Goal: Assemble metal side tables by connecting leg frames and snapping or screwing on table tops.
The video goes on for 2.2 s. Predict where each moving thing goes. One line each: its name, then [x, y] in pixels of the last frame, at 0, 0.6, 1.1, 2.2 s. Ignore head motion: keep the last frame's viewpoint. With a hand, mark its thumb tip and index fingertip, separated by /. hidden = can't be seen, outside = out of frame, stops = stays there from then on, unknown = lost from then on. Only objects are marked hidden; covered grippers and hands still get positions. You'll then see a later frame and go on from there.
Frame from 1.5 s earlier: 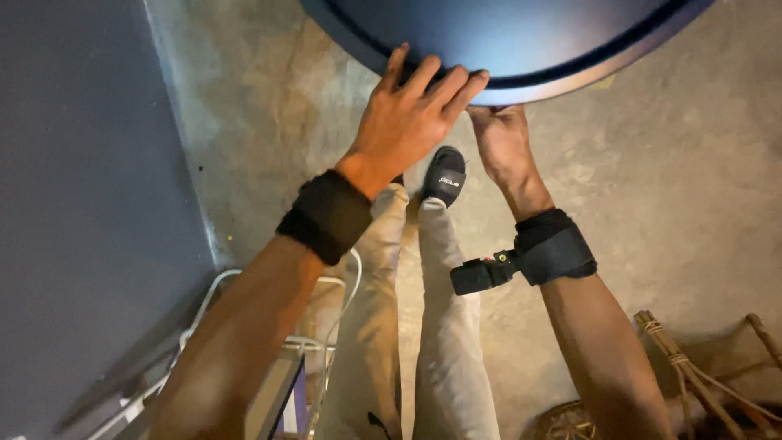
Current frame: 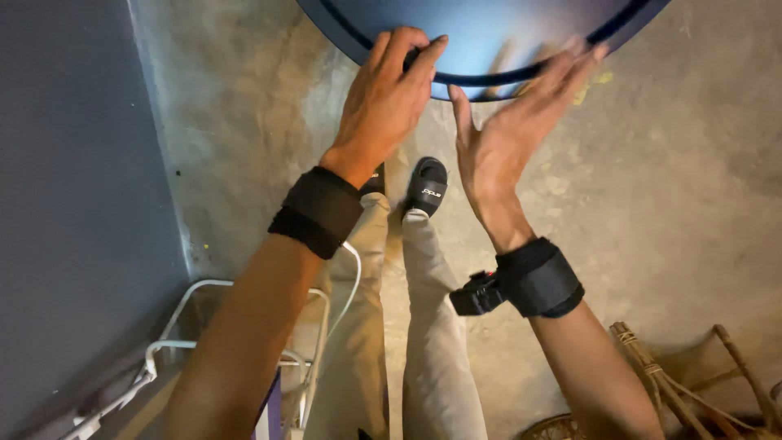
round blue perforated metal table top: [485, 34] [487, 84] [516, 101] [531, 137]
left hand: [430, 72]/[444, 37] [388, 87]/[365, 43] unknown
right hand: [458, 102]/[567, 59] [593, 106]/[642, 57] [688, 88]/[689, 77] [700, 189]/[658, 181]

